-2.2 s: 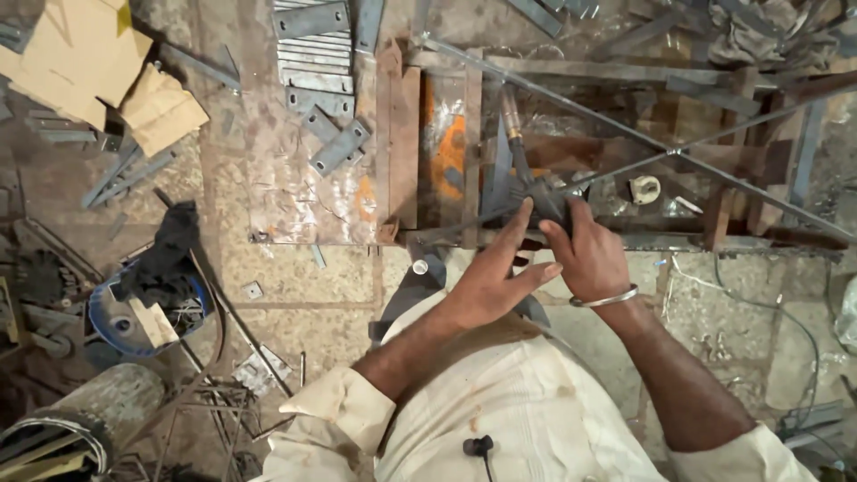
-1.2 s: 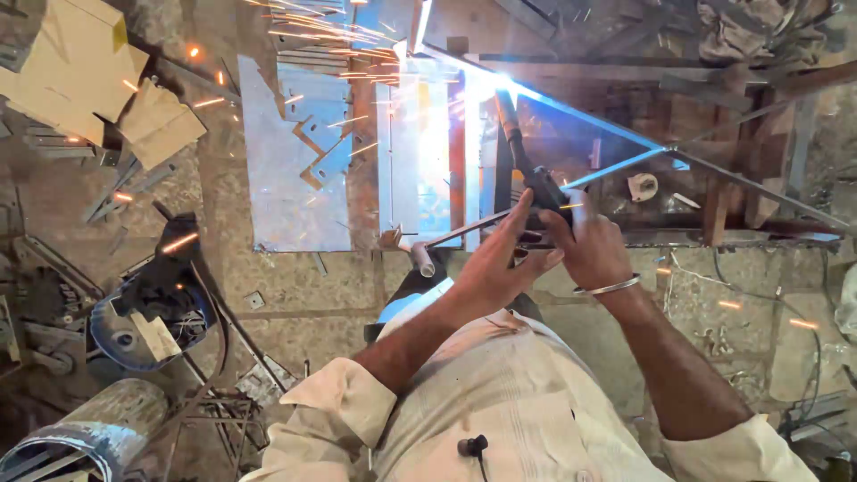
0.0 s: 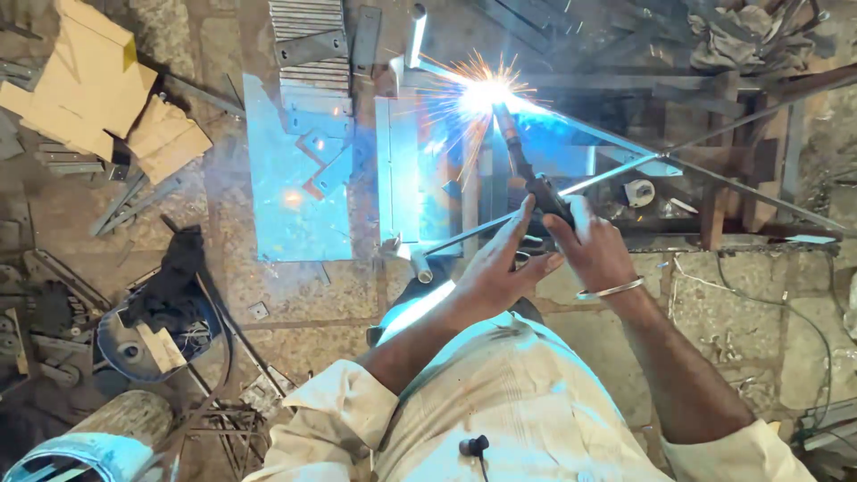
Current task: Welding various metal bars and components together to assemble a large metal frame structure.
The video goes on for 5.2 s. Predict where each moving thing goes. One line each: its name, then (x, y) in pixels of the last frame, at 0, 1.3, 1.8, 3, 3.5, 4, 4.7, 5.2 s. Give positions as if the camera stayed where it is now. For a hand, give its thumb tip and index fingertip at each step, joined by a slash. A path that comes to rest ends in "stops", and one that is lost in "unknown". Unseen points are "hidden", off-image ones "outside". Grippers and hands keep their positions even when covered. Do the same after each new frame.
black MIG welding torch: (537, 187) (536, 188) (535, 189) (533, 184) (533, 182) (533, 184) (615, 222) (598, 169)
left hand: (551, 263)/(523, 197) (556, 262)/(528, 195) (555, 262)/(526, 197) (550, 258)/(528, 192) (555, 260)/(527, 192) (554, 260)/(529, 195) (558, 259)/(547, 217) (571, 250)/(557, 211)
right hand: (547, 220)/(564, 209) (548, 219)/(567, 216) (547, 219)/(564, 211) (546, 217)/(563, 208) (545, 218)/(562, 210) (545, 220)/(561, 212) (622, 256)/(618, 243) unknown

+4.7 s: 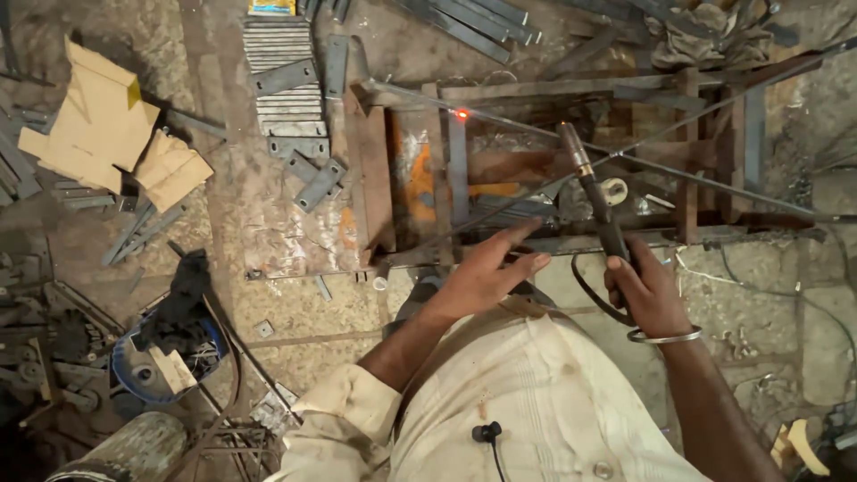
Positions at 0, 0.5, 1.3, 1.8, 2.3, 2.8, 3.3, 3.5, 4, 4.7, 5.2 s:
black MIG welding torch: (605, 225) (587, 173) (558, 91) (555, 104) (551, 95) (555, 82) (559, 82) (562, 76) stops
left hand: (544, 260)/(535, 220) (557, 251)/(545, 214) (691, 141)/(624, 110) (693, 97)/(616, 75) (691, 107)/(615, 79) (689, 116)/(615, 87) (685, 115)/(612, 90) (682, 119)/(610, 93) (678, 120)/(605, 96) stops

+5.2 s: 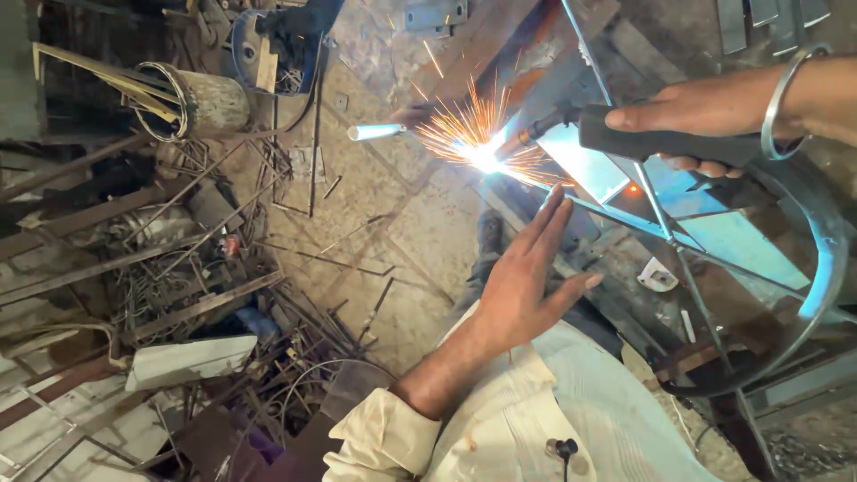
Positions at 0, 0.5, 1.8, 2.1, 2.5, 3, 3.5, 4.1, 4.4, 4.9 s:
black MIG welding torch: (597, 130) (598, 135) (767, 178) outside outside (811, 390) (824, 351) (827, 341) (840, 350) (832, 347)
left hand: (593, 283)/(563, 197) (591, 285)/(563, 197) (591, 297)/(587, 215) (635, 328)/(666, 251) (702, 425)/(756, 376) (747, 419)/(793, 373) (755, 426)/(815, 386) (757, 423)/(822, 379) stops
right hand: (605, 131)/(672, 165) (608, 134)/(664, 172) (783, 209)/(752, 242) outside/(813, 376) outside (783, 409)/(766, 390) (808, 378)/(766, 365) (806, 370)/(764, 364) (817, 377)/(778, 357) (812, 372)/(771, 355)

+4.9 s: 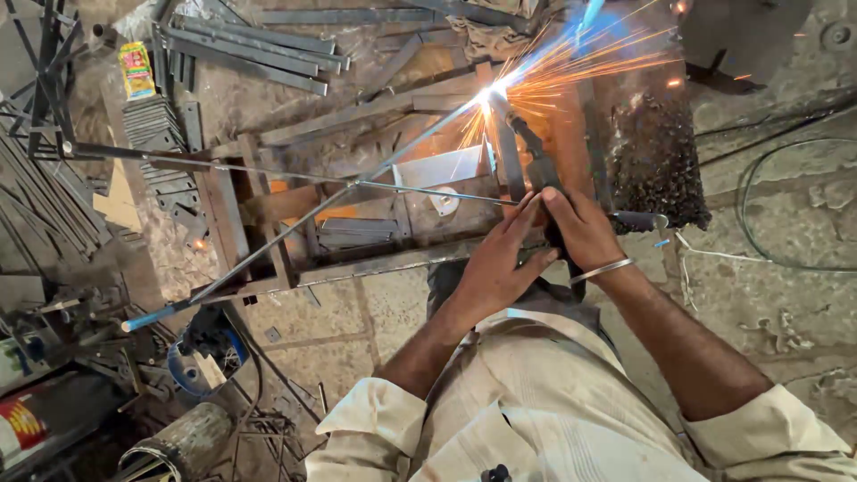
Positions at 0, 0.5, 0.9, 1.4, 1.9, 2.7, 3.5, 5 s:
black MIG welding torch: (542, 169) (543, 165) (540, 166) (537, 169) (537, 170) (539, 169) (537, 171) (565, 217)
left hand: (554, 256)/(535, 193) (556, 255)/(538, 194) (555, 257)/(537, 195) (554, 257)/(536, 196) (555, 258)/(536, 196) (551, 259)/(533, 198) (552, 258)/(536, 198) (532, 276)/(513, 221)
right hand: (549, 192)/(546, 206) (555, 190)/(546, 196) (552, 190)/(539, 203) (548, 191)/(539, 206) (549, 191)/(539, 204) (547, 193)/(536, 199) (546, 193)/(540, 214) (572, 251)/(553, 230)

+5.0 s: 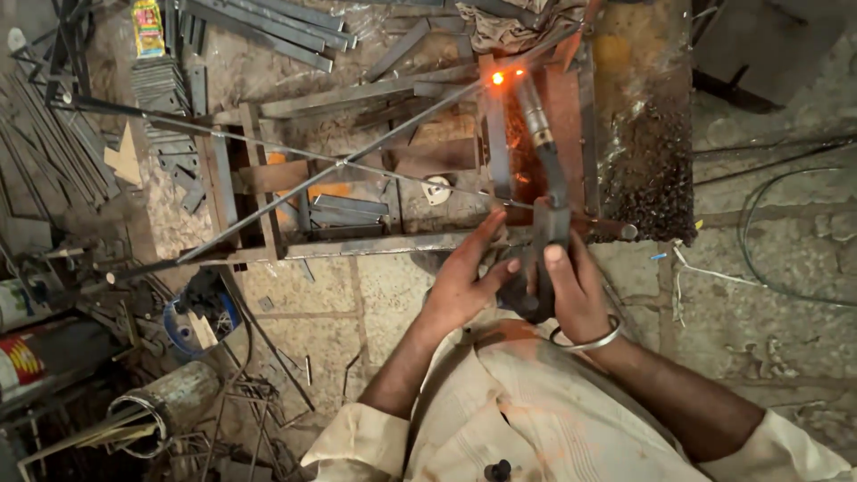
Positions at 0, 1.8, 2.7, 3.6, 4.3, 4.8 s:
black MIG welding torch: (552, 212) outside outside (444, 59) (444, 85) (451, 111)
right hand: (554, 245)/(540, 225) outside outside (456, 44)/(485, 50) (450, 71)/(472, 82) (457, 97)/(486, 107)

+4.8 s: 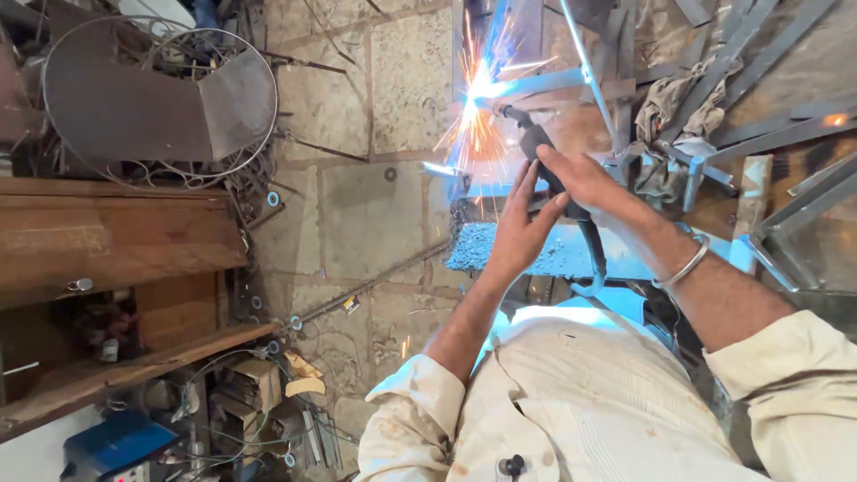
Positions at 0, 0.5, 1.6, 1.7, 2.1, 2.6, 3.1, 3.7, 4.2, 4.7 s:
black MIG welding torch: (534, 139) (531, 137) (513, 148) (511, 149) (509, 146) (507, 140) (511, 144) stops
left hand: (565, 198)/(534, 160) (559, 196)/(530, 157) (544, 202)/(517, 166) (541, 203)/(514, 168) (538, 201)/(511, 166) (538, 196)/(509, 160) (540, 201)/(514, 164) stops
right hand: (545, 150)/(540, 179) (539, 146)/(528, 174) (521, 157)/(523, 181) (519, 158)/(520, 182) (517, 155)/(514, 180) (517, 147)/(510, 173) (521, 153)/(514, 177) (521, 159)/(516, 183) stops

